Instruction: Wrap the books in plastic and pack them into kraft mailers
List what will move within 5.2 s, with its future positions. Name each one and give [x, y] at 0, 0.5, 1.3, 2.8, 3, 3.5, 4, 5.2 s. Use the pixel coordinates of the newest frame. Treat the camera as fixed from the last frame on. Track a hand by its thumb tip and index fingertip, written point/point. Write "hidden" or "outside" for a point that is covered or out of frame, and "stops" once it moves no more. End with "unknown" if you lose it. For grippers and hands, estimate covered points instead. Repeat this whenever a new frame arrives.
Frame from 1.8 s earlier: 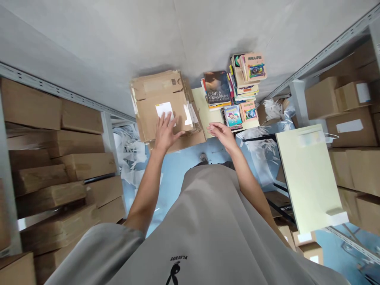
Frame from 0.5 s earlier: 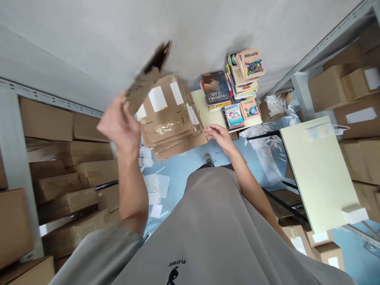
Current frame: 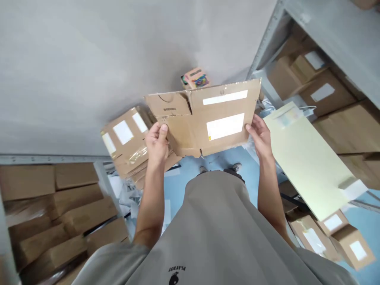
small brown cardboard box: [205, 119] [312, 135] [318, 148] [314, 143] [314, 146] [314, 146] [317, 146] [308, 149]
left hand: [166, 124]/[170, 123] [289, 122]/[276, 119] [298, 134]/[303, 134] [316, 130]/[302, 131] [311, 133]/[299, 132] [307, 131]/[299, 129] [314, 135]/[307, 131] [302, 135]/[307, 134]
right hand: [246, 125]/[247, 116] [340, 153]/[332, 153] [331, 159]/[326, 158] unknown

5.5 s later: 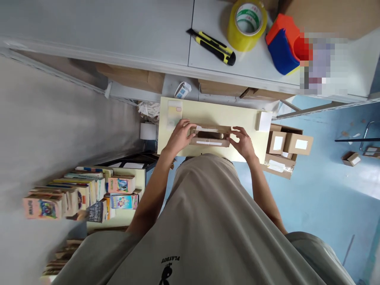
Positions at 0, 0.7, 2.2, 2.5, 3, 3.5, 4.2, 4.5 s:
orange and blue tape dispenser: [287, 44] [283, 43] [198, 149] [194, 149] [201, 139] [200, 138] [195, 142] [196, 144]
left hand: [193, 133]/[197, 127] [264, 92]/[273, 85] [177, 143]/[179, 142] [184, 140]/[184, 143] [191, 129]/[188, 135] [197, 131]/[194, 136] [204, 148]/[201, 129] [205, 141]/[200, 136]
right hand: [228, 136]/[226, 133] [274, 50]/[280, 51] [192, 162]/[203, 148] [185, 155]/[205, 155] [190, 144]/[210, 144] [189, 143]/[206, 141] [184, 147]/[200, 143] [186, 148]/[200, 145]

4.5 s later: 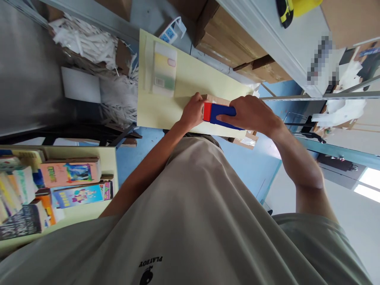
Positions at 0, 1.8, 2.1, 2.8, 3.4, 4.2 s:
orange and blue tape dispenser: [222, 116] [228, 114] [242, 116] [253, 119] [251, 119] [244, 120]
left hand: [216, 113]/[209, 107] [212, 104]/[206, 109] [213, 103]/[208, 110] [204, 101]/[201, 113] [208, 100]/[202, 112] [203, 102]/[203, 112]
right hand: [215, 119]/[228, 117] [223, 114]/[222, 110] [237, 117]/[237, 116] [249, 119]/[252, 123] [248, 121]/[249, 123] [232, 123]/[233, 123]

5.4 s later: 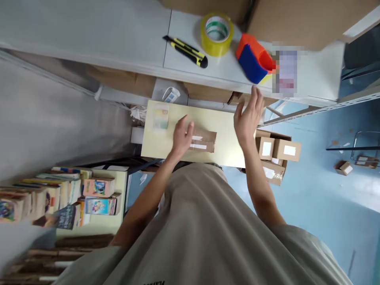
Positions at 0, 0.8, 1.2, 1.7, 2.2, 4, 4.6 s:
small brown cardboard box: [201, 141] [195, 139] [197, 127] [195, 129] hidden [195, 132] [195, 132]
pastel item in translucent plastic bag: [161, 119] [161, 119] [161, 119] [161, 119] [161, 119] [146, 116] [196, 120]
left hand: [193, 122]/[190, 116] [179, 135]/[180, 143] [178, 146]/[182, 142] [176, 125]/[179, 124] unknown
right hand: [241, 101]/[246, 85] [214, 139]/[212, 140] [214, 147]/[211, 143] [215, 133]/[214, 131] unknown

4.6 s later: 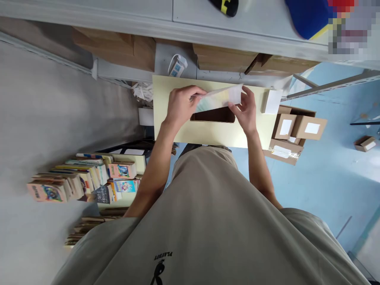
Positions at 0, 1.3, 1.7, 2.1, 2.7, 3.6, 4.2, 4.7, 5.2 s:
orange and blue tape dispenser: [315, 14] [315, 14] [315, 14] [315, 14] [315, 14] outside [281, 25] [217, 108] [209, 120]
pastel item in translucent plastic bag: [217, 98] [212, 114] [212, 114] [212, 114] [212, 114] [212, 114] hidden hidden hidden
left hand: [199, 96]/[202, 95] [186, 111]/[188, 104] [204, 121]/[202, 113] [198, 111]/[194, 99] [196, 114]/[197, 110] [255, 55]/[259, 45] [242, 93]/[240, 90] [211, 128]/[207, 125] [179, 113]/[190, 119]
right hand: [227, 101]/[234, 83] [241, 112]/[235, 108] [220, 120]/[221, 112] [230, 113]/[234, 99] [231, 116]/[228, 110] outside [266, 47]/[276, 40] [210, 121]/[212, 116] unknown

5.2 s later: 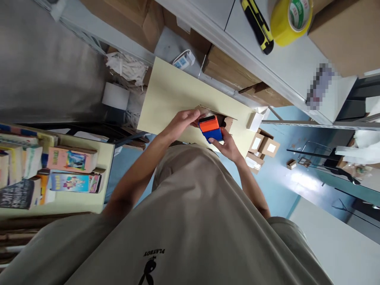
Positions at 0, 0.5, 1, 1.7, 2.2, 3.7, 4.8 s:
small brown cardboard box: [216, 117] [216, 117] [208, 117] [211, 117] [211, 117] [218, 125] [224, 132]
orange and blue tape dispenser: [219, 125] [212, 133] [220, 124] [220, 123] [219, 124] [221, 129] [249, 144]
left hand: [203, 112]/[202, 119] [198, 122]/[194, 124] [198, 111]/[193, 116] [202, 111]/[198, 118] [200, 125]/[202, 114] [207, 121]/[204, 119] [215, 124]/[211, 125]

